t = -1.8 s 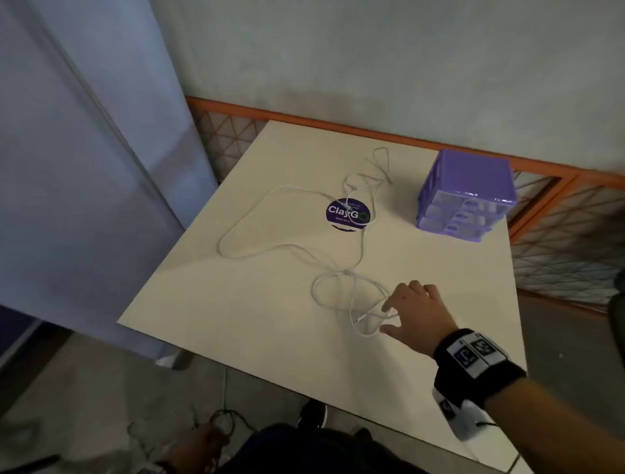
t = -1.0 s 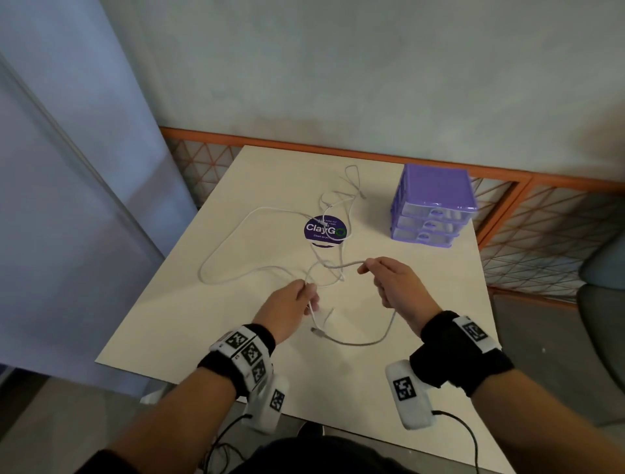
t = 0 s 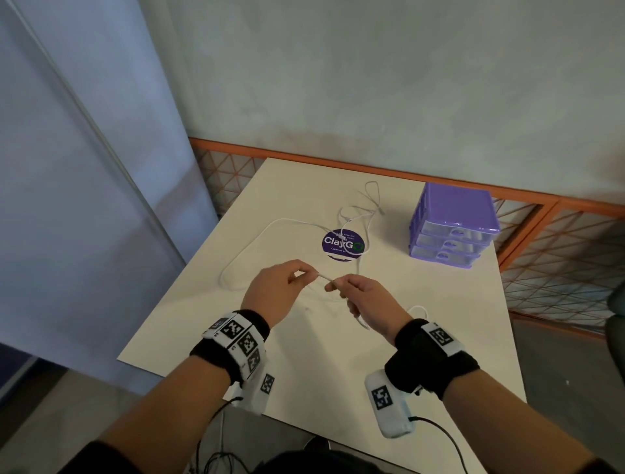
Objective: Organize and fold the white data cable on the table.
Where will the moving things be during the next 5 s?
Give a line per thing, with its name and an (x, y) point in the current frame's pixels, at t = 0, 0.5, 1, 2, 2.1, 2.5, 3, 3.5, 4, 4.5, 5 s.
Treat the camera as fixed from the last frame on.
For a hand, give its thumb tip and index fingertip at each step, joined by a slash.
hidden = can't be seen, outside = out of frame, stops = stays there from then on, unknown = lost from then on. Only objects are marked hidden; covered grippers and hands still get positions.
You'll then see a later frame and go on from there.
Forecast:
white data cable: (325, 277) (320, 283) (311, 285) (323, 270) (323, 274) (320, 267) (323, 278) (330, 258) (334, 229) (331, 241) (327, 235)
left hand: (315, 272)/(316, 275) (279, 243)/(283, 245) (271, 247)/(281, 239) (301, 226)/(318, 229) (302, 218)/(319, 221) (304, 207)/(320, 209) (312, 197)/(321, 205) (312, 189)/(324, 198) (312, 168)/(327, 167) (311, 164)/(328, 167) (308, 164)/(331, 173)
right hand: (337, 279)/(327, 289) (357, 294)/(367, 334) (354, 292)/(359, 306) (336, 256)/(335, 249) (335, 263)/(333, 252) (325, 266)/(322, 263) (372, 202)/(384, 195) (362, 176)/(353, 177) (355, 236)/(348, 244) (344, 233)/(340, 236) (333, 231)/(324, 231)

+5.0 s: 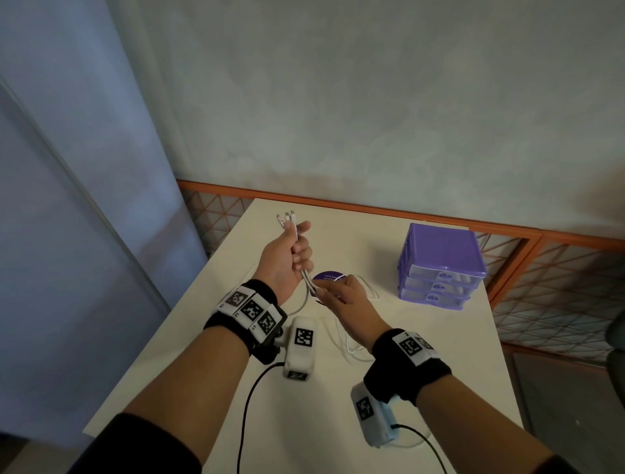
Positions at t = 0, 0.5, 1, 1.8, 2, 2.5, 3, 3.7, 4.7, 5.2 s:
white data cable: (311, 285) (310, 271) (315, 290) (334, 260) (332, 258) (296, 262) (320, 242) (321, 265) (331, 259) (319, 232)
left hand: (286, 219)/(310, 227) (247, 195)/(265, 206) (285, 275)/(254, 292) (288, 215)/(290, 236) (267, 202)/(273, 222) (232, 185)/(241, 203) (297, 207)/(297, 228) (312, 236)/(284, 248) (305, 251)/(296, 248) (347, 254)/(323, 241)
right hand: (313, 287)/(306, 285) (331, 274)/(345, 311) (329, 270)/(346, 293) (331, 268)/(346, 290) (329, 283)/(334, 287) (363, 287)/(357, 290) (311, 262)/(335, 220) (354, 224)/(358, 247) (372, 209)/(375, 234) (353, 163)/(350, 173)

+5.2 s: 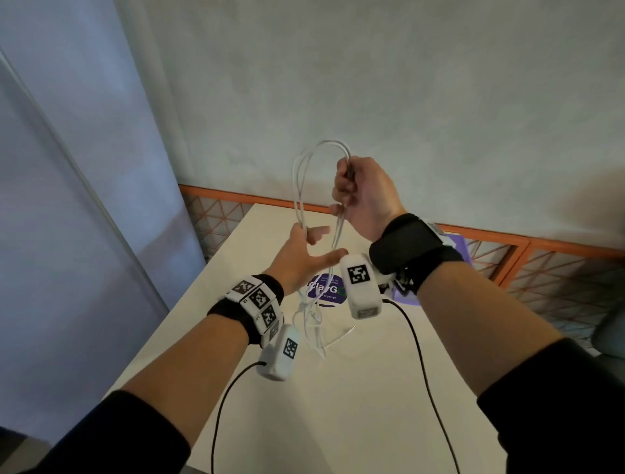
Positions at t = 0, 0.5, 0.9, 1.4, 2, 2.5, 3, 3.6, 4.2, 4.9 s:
white data cable: (317, 230) (322, 240) (318, 237) (314, 243) (310, 244) (315, 244) (303, 257) (307, 270) (317, 251) (318, 251)
left hand: (343, 251)/(321, 239) (315, 262)/(300, 274) (303, 263)/(290, 275) (301, 279)/(291, 294) (278, 290)/(288, 310) (278, 294)/(274, 323) (251, 264)/(246, 291) (296, 229)/(283, 256) (307, 241)/(323, 259) (323, 261)/(324, 277)
right hand: (349, 166)/(346, 175) (373, 144)/(364, 163) (368, 152)/(360, 149) (364, 151)/(360, 157) (367, 157)/(358, 161) (377, 147)/(367, 155) (384, 220)/(381, 223) (302, 258)/(308, 270) (349, 220)/(354, 228) (363, 203)/(358, 228)

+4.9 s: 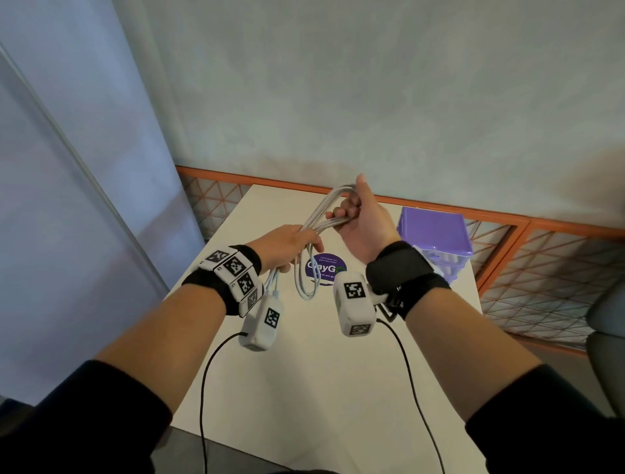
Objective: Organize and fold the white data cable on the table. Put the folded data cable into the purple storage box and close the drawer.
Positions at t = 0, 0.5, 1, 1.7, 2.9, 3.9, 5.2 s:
white data cable: (314, 227) (324, 218) (328, 224) (355, 236) (445, 291) (435, 321) (422, 269)
clear plastic drawer: (441, 264) (441, 264) (441, 264) (441, 264) (441, 264) (458, 272) (422, 282)
left hand: (319, 237)/(320, 252) (323, 218)/(316, 241) (345, 218)/(338, 238) (361, 201)/(360, 218) (412, 252)/(413, 235) (409, 246)/(413, 232) (408, 246)/(413, 234)
right hand: (360, 178)/(355, 202) (375, 190)/(357, 207) (346, 222)/(351, 212) (331, 245)/(336, 243) (435, 277)/(431, 284) (421, 304)/(421, 316) (405, 261)/(429, 270)

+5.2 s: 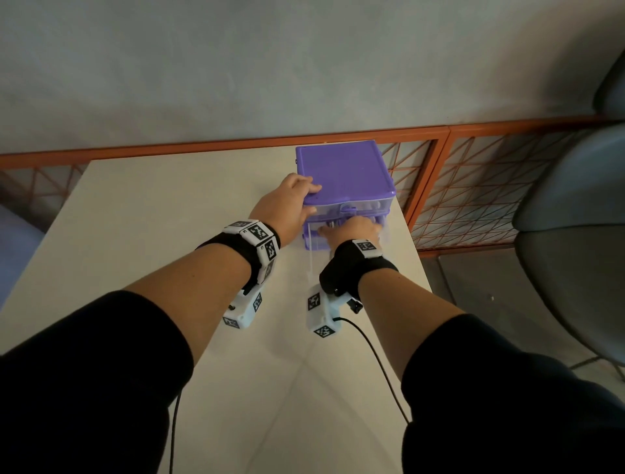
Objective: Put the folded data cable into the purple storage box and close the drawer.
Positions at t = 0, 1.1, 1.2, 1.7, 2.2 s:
white data cable: (340, 227) (338, 242) (338, 241) (343, 226) (343, 226)
left hand: (311, 206)/(315, 185) (308, 206)/(314, 184) (307, 206)/(314, 184) (309, 204)/(316, 184) (332, 235)/(317, 202)
right hand: (315, 225)/(349, 225) (348, 279)/(349, 247) (349, 278)/(344, 251) (347, 237)/(387, 218) (372, 237)/(375, 201)

